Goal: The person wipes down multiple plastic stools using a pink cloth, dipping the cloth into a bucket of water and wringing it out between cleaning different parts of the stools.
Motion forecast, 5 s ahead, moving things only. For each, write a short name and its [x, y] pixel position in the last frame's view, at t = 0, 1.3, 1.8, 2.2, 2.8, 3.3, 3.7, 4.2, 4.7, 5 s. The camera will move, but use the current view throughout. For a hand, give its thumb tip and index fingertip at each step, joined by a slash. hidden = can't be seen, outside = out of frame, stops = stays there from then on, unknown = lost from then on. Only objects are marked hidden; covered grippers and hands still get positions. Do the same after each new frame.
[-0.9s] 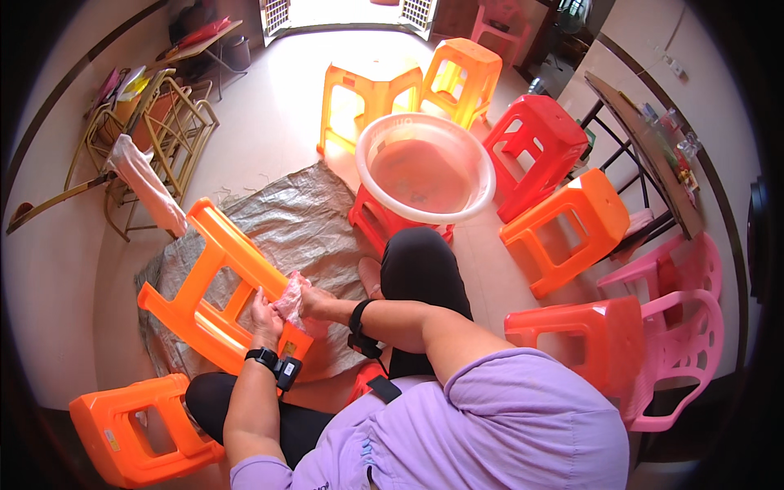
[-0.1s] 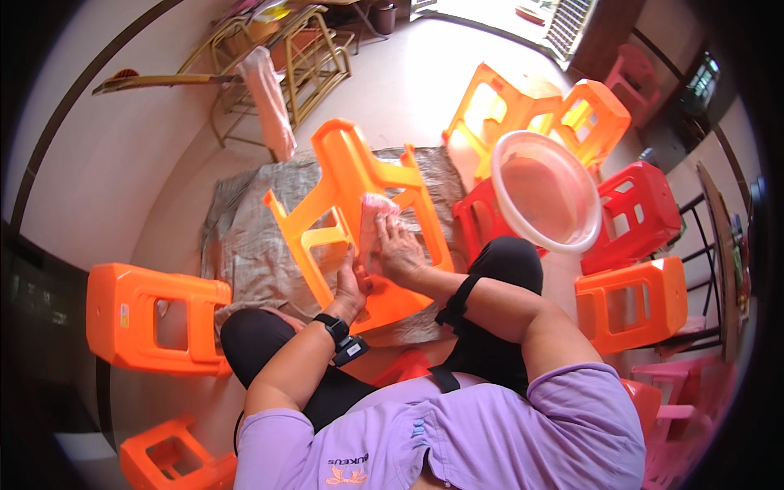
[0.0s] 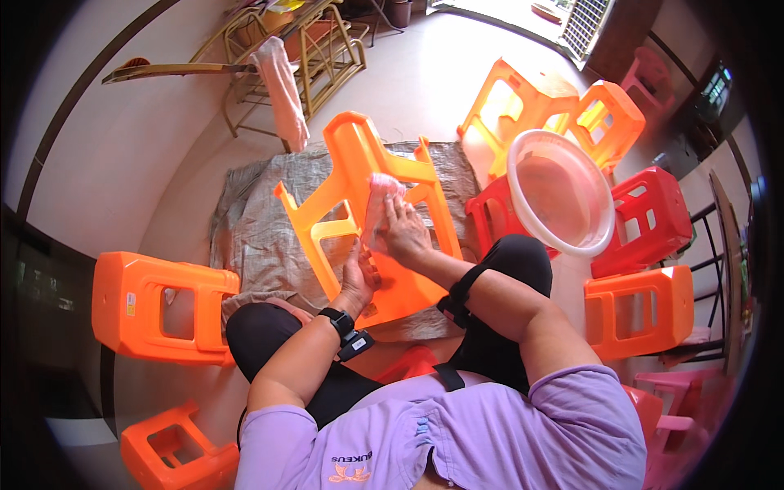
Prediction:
orange plastic stool: [368, 220] [363, 232] [355, 231] stops
pink cloth: [381, 202] [367, 148] [354, 154] [356, 170] [357, 158] [414, 185] [407, 193] [415, 227] [366, 307] [385, 307]
left hand: [359, 240]/[379, 250] [352, 252]/[359, 269] [334, 251]/[346, 266] [327, 251]/[339, 263] [324, 251]/[333, 261] [320, 249]/[333, 255] [316, 250]/[328, 256] [313, 246]/[327, 254] [322, 243]/[331, 244] [324, 244]/[331, 246]
right hand: [384, 230]/[395, 196] [351, 164]/[366, 132] [346, 177]/[353, 146] [357, 189]/[361, 168] [360, 176]/[363, 154] [411, 207]/[417, 188] [399, 208]/[405, 187] [407, 244]/[412, 234] [374, 330]/[374, 314] [383, 323]/[384, 317]

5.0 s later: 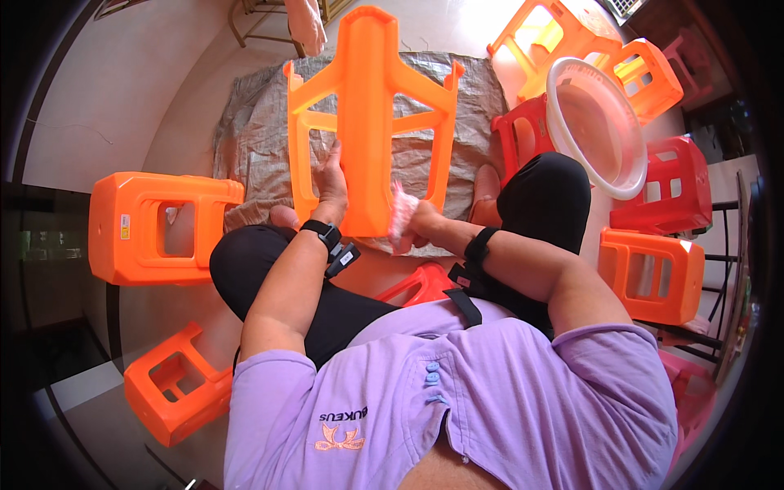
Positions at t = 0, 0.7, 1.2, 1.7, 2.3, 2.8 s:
orange plastic stool: [369, 129] [363, 108] [390, 110] [399, 117] [370, 134] [376, 151]
pink cloth: [401, 217] [470, 136] [484, 107] [438, 117] [391, 133] [370, 61]
left hand: [336, 144]/[344, 148] [320, 123]/[342, 120] [311, 131]/[344, 127] [359, 136]/[351, 136] [356, 145]/[379, 152] [372, 172]/[380, 195]
right hand: [397, 234]/[398, 228] [476, 133]/[466, 126] [498, 112]/[486, 96] [451, 128]/[451, 103] [387, 159]/[388, 115] [360, 87]/[356, 56]

